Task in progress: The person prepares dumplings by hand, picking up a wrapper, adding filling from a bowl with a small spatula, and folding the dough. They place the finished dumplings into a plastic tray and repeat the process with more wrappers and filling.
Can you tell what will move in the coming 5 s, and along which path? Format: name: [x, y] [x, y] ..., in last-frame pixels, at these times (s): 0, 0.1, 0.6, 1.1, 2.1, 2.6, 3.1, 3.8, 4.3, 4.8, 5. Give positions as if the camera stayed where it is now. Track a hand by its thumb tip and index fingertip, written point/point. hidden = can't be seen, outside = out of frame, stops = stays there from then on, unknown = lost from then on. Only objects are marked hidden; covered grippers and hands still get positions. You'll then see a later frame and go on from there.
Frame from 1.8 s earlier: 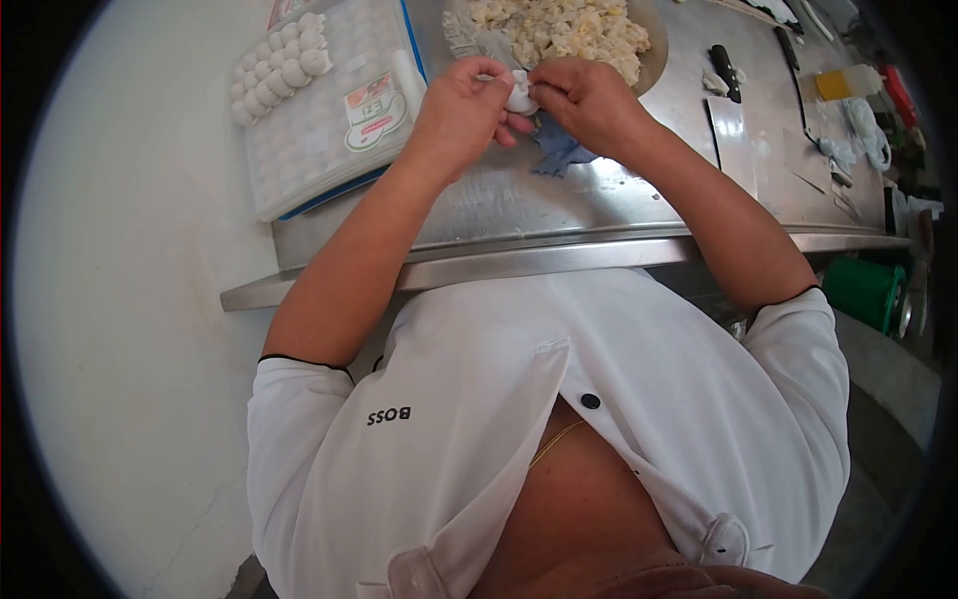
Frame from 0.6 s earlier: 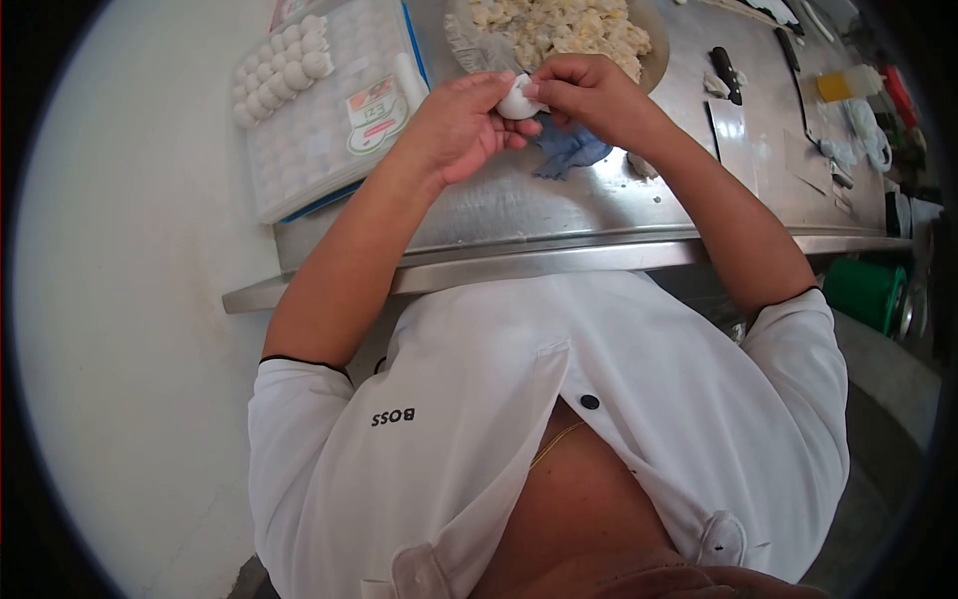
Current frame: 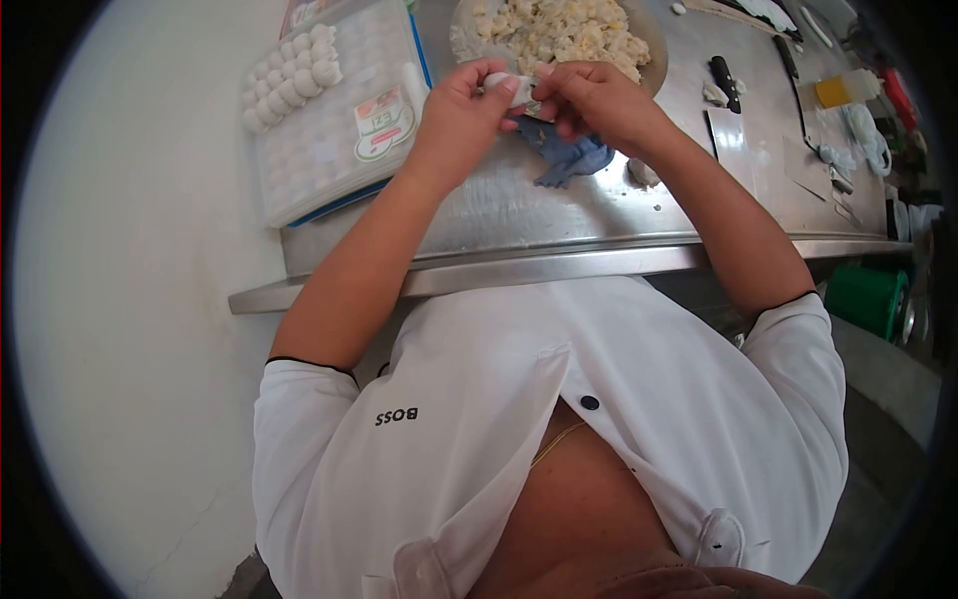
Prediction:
white dumpling: [512, 88] [512, 86] [518, 100] [517, 100] [424, 60] [337, 23] [329, 28] [317, 34] [317, 34] [328, 23] [316, 37]
left hand: [509, 77]/[517, 74] [522, 83]/[518, 68] [509, 73]/[536, 86] [505, 69]/[529, 84] [411, 37]/[430, 53] [340, 58]/[343, 72] [389, 82]/[380, 98] [414, 75]/[410, 90] [399, 73]/[390, 83] [373, 71]/[366, 80] [336, 50]/[316, 38]
right hand: [542, 72]/[543, 97] [535, 75]/[535, 98] [541, 88]/[540, 94] [544, 72]/[531, 80] [435, 65]/[425, 36] [340, 20]/[353, 17] [327, 30]/[340, 25] [415, 52]/[420, 58] [342, 28]/[334, 9] [337, 19]/[342, 9] [319, 35]/[334, 23]

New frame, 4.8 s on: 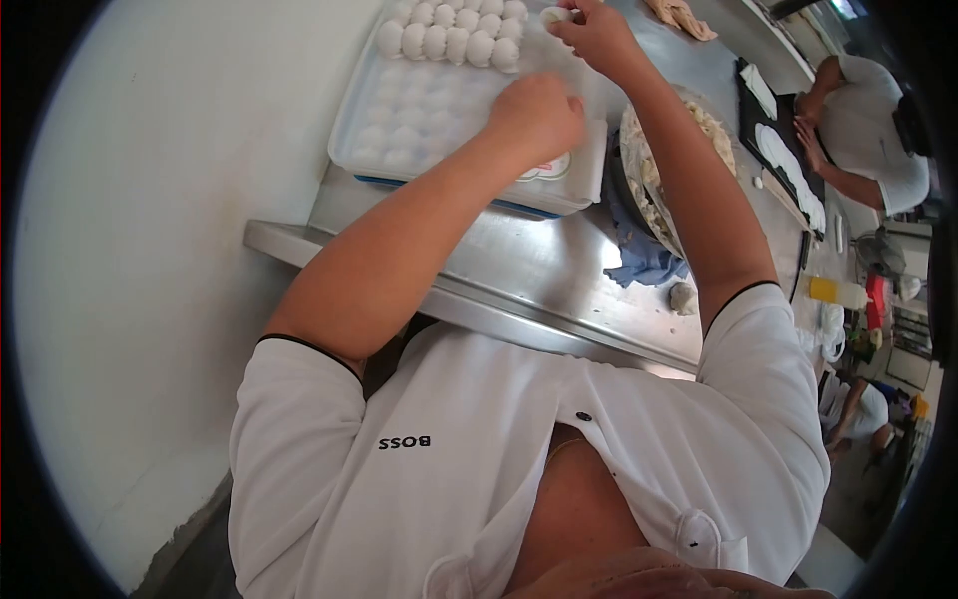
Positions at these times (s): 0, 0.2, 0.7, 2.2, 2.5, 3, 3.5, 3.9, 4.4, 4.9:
white dumpling: [555, 19] [592, 46] [679, 185] [731, 189] [707, 186] [699, 196] [677, 217] [673, 213] [664, 205] [650, 207]
small metal spatula: hidden hidden hidden hidden hidden [679, 219] [691, 254] [712, 252] [692, 262] [702, 252]
left hand: [579, 107]/[553, 101] [581, 67]/[556, 31] [672, 188]/[670, 169] [713, 183]/[707, 180] [689, 188]/[684, 176] [687, 202]/[682, 189] [664, 212]/[663, 207] [662, 209]/[661, 204] [655, 206]/[654, 202] [642, 208]/[639, 199]
right hand: [561, 22]/[565, 15] [592, 46]/[590, 38] [689, 192]/[675, 167] [728, 198]/[705, 199] [706, 208]/[685, 200] [701, 213]/[696, 213] [693, 275]/[709, 270] [723, 314]/[718, 287] [713, 317]/[706, 288] [721, 311]/[717, 284]

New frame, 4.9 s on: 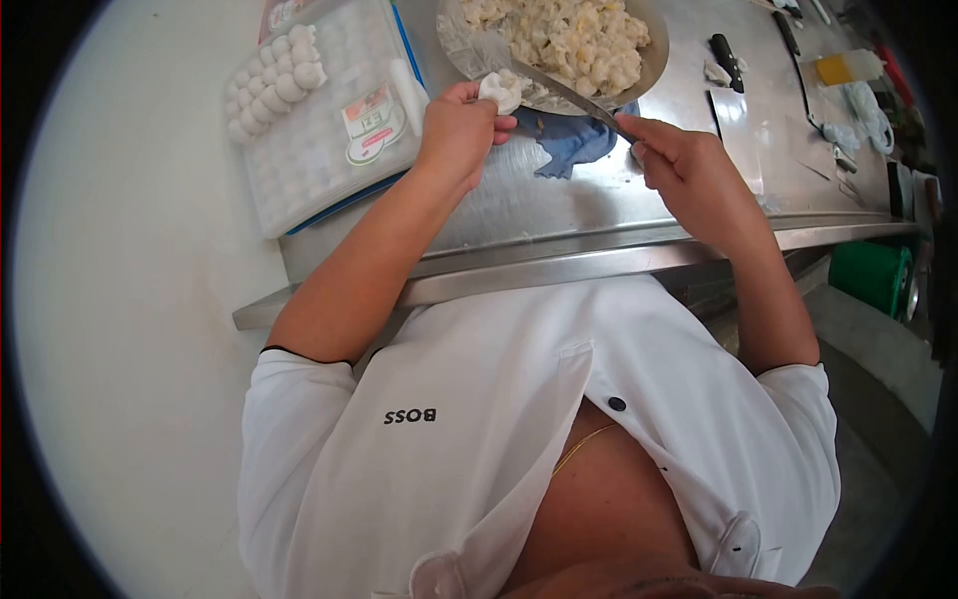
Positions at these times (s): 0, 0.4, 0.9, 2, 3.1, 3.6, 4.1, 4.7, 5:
white dumpling: [501, 91] [513, 96] [528, 87] hidden hidden hidden hidden hidden hidden
small metal spatula: [572, 97] [591, 92] [584, 110] [601, 121] stops
lump of dough scraps: [644, 158] [644, 158] [644, 158] [644, 158] [635, 163] [645, 177] [787, 252] [659, 336] [769, 393]
left hand: [497, 98]/[498, 90] [500, 104]/[502, 94] [519, 95]/[521, 85] [550, 103]/[560, 114] [556, 110]/[564, 119] [558, 114]/[562, 126] [563, 119]/[558, 124] [544, 109]/[543, 114] [537, 107]/[539, 110]
right hand: [646, 150]/[624, 120] [663, 146]/[645, 121] [610, 136]/[606, 115] [667, 149]/[667, 152] [642, 152]/[637, 136] [641, 168]/[639, 148] [822, 249]/[785, 211] [679, 322]/[664, 319] [787, 405]/[781, 384]

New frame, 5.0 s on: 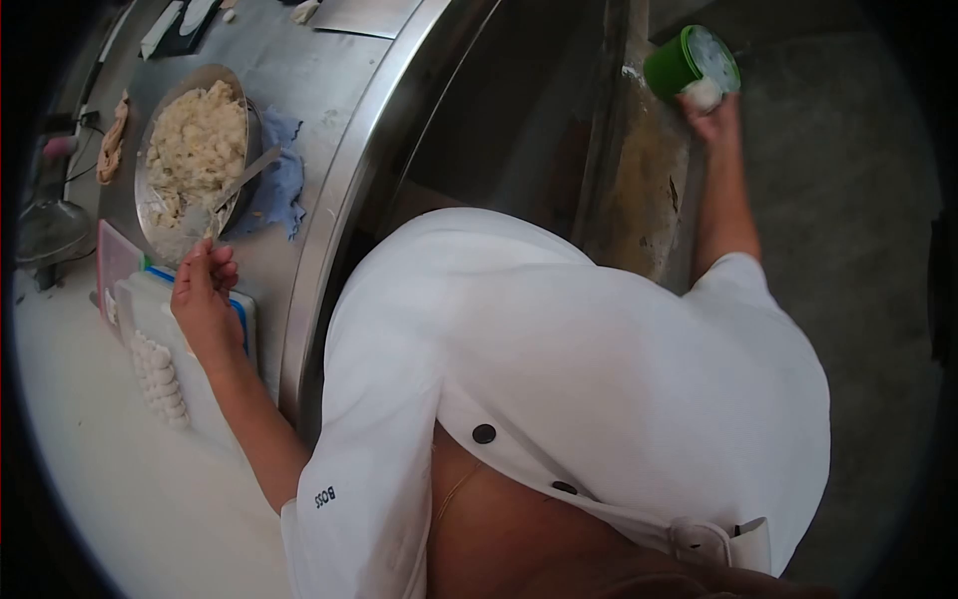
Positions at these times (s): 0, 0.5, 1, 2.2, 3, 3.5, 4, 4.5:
small metal spatula: [245, 177] [245, 177] [245, 177] hidden hidden [208, 198] [217, 190] [228, 222]
white dumpling wrapper: hidden hidden hidden [176, 273] [175, 273] [213, 285] [224, 277] [212, 262]
left hand: [197, 245]/[208, 238] [204, 244]/[218, 242] [175, 340]/[177, 332] [151, 299]/[162, 290] [174, 283]/[181, 275] [175, 287]/[193, 272] [190, 274]/[207, 265] [172, 272]/[184, 258]
right hand: [725, 82]/[697, 75] [437, 189]/[439, 204] [249, 247]/[250, 248] [162, 262]/[171, 254] [211, 175]/[202, 177] [215, 169]/[220, 169] [227, 165]/[222, 166] [247, 195]/[241, 201]

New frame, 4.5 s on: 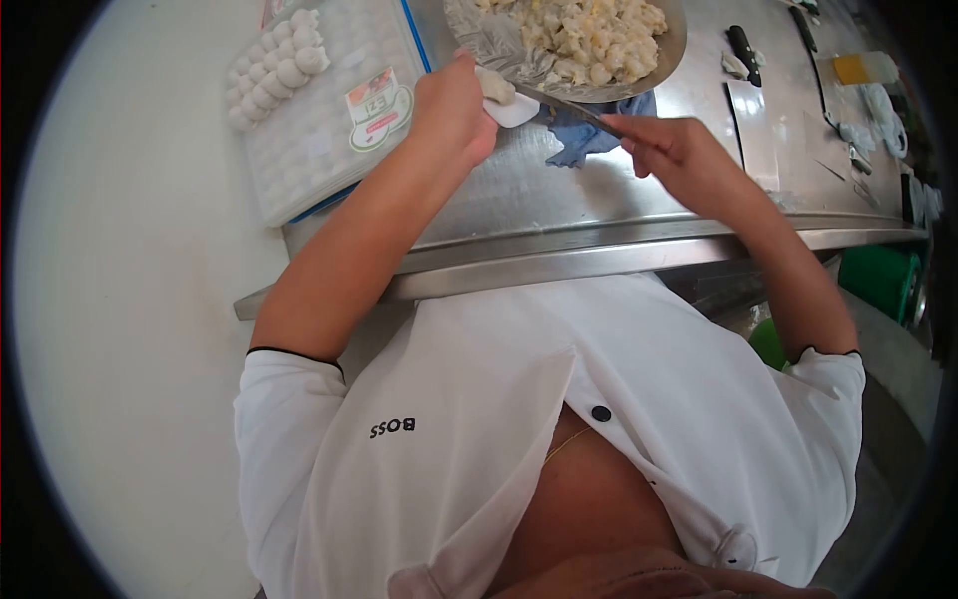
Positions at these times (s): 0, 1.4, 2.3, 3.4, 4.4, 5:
white dumpling wrapper: [507, 99] [460, 59] [478, 64] [483, 62] [490, 77] [495, 71]
left hand: [471, 47]/[486, 54] [419, 16]/[472, 17] [491, 52]/[498, 51] [495, 46]/[499, 48] [507, 72]/[507, 68] [504, 62]/[504, 59]
right hand: [628, 141]/[606, 124] [508, 72]/[501, 55] [514, 63]/[514, 66] [526, 62]/[520, 57] stops

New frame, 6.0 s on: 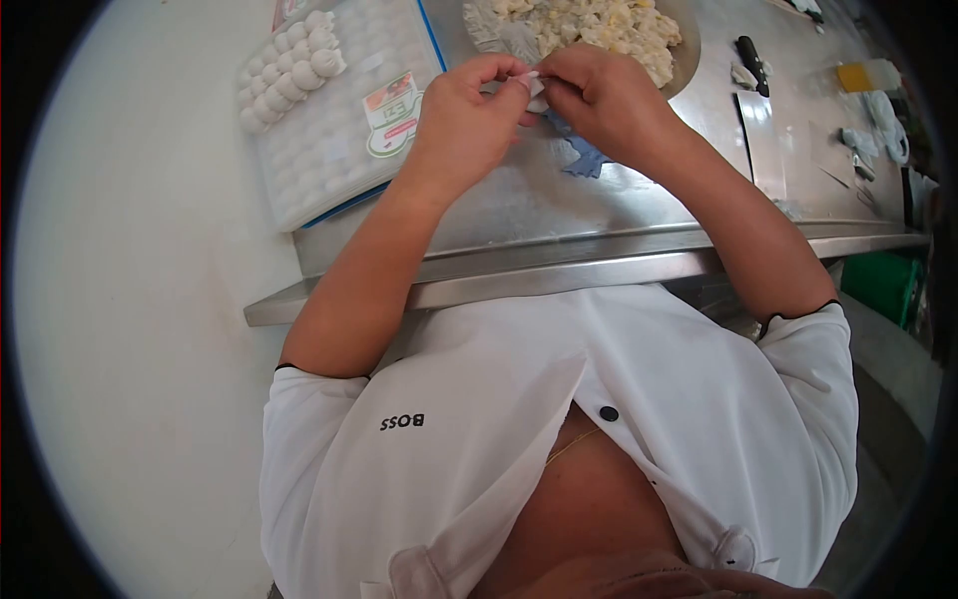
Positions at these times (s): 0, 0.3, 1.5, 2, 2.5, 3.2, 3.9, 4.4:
white dumpling wrapper: [530, 90] [525, 84] [527, 58] [521, 81] [521, 78] [516, 75] [515, 92] [514, 109]
left hand: [529, 74]/[528, 72] [507, 57]/[544, 73] [534, 60]/[529, 31] [501, 45]/[542, 60] [499, 48]/[535, 61] [497, 41]/[533, 54] [489, 54]/[525, 66] [483, 73]/[521, 82]
right hand: [555, 79]/[547, 69] [550, 70]/[536, 65] [545, 53]/[541, 77] [543, 72]/[539, 74] [554, 54]/[540, 64] [541, 62]/[535, 70] [544, 72]/[534, 78] [535, 86]/[529, 92]

